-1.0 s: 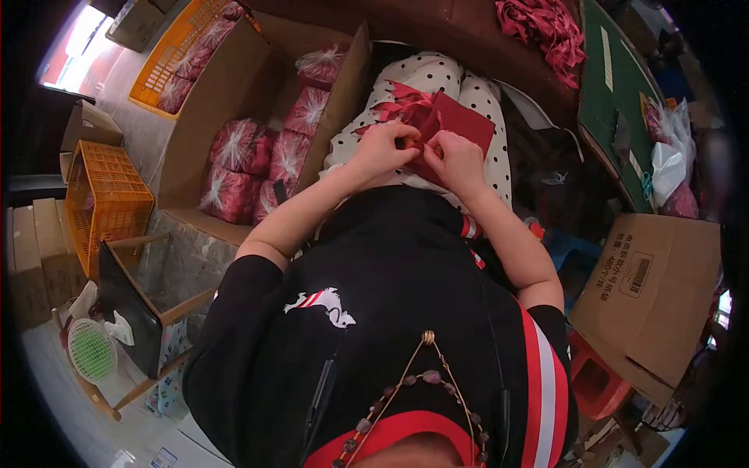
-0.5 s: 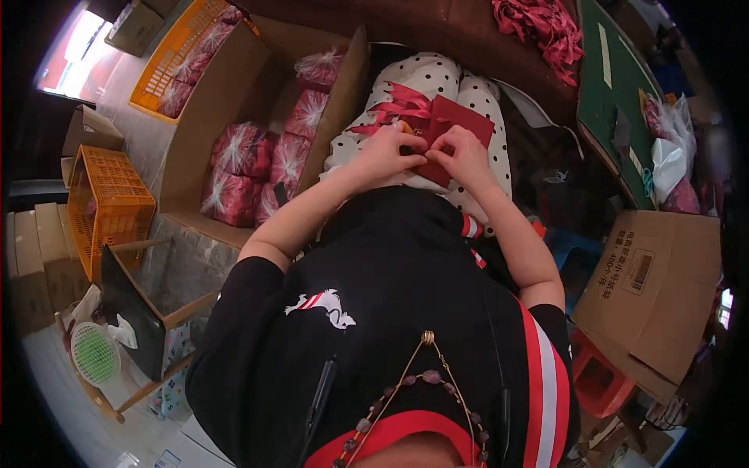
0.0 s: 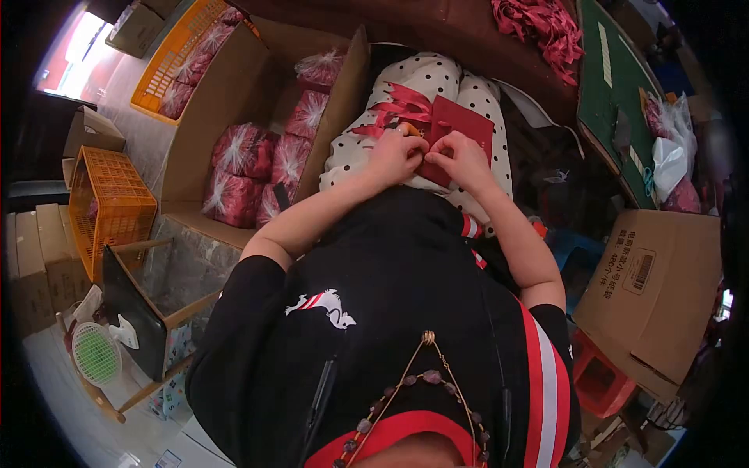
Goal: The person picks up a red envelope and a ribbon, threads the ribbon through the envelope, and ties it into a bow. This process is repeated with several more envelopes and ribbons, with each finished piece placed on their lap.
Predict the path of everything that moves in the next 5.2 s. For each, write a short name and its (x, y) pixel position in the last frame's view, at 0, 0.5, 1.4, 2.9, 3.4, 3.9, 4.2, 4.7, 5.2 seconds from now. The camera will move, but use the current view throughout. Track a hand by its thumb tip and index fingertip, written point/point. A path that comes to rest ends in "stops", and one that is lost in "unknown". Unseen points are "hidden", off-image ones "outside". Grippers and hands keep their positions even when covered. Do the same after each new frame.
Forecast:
red envelope with gold logo: (458, 136) (464, 136) (462, 136) (460, 149) (455, 141) (482, 142) (482, 142) (482, 142) hidden
red envelope with gold logo: hidden hidden hidden hidden outside outside outside (459, 121) (441, 147)
red satin ribbon: hidden hidden hidden hidden hidden hidden (567, 75) (598, 80) (603, 86)
red satin ribbon: (426, 152) (435, 142) (440, 141) (413, 133) (413, 133) (413, 133) (413, 133) hidden hidden
small orange threading tool: (408, 129) (407, 126) (412, 129) (344, 101) (367, 28) outside outside (406, 97) (371, 120)
left hand: (423, 158)/(424, 146) (424, 155)/(426, 143) (422, 162)/(419, 151) (353, 132)/(359, 120) (389, 59)/(386, 31) outside outside (418, 129)/(417, 119) (402, 150)/(397, 119)
right hand: (428, 159)/(437, 155) (439, 154)/(439, 147) (445, 168)/(456, 143) (445, 187)/(458, 128) (442, 150)/(464, 98) (512, 70)/(524, 63) (572, 85)/(576, 81) (609, 75)/(610, 74) (622, 82)/(623, 67)

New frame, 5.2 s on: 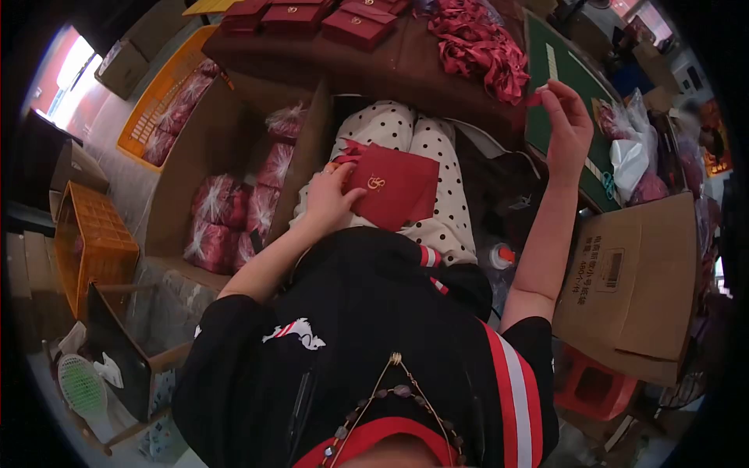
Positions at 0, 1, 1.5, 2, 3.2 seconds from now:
red satin ribbon: (530, 103) (445, 200) (449, 200) (441, 200) (394, 213)
small orange threading tool: (331, 168) (351, 179) (347, 171) (355, 179) (347, 159)
right hand: (548, 94)/(547, 80) (377, 173)/(376, 167) (375, 186)/(379, 180) (379, 181)/(382, 179) (377, 199)/(387, 164)

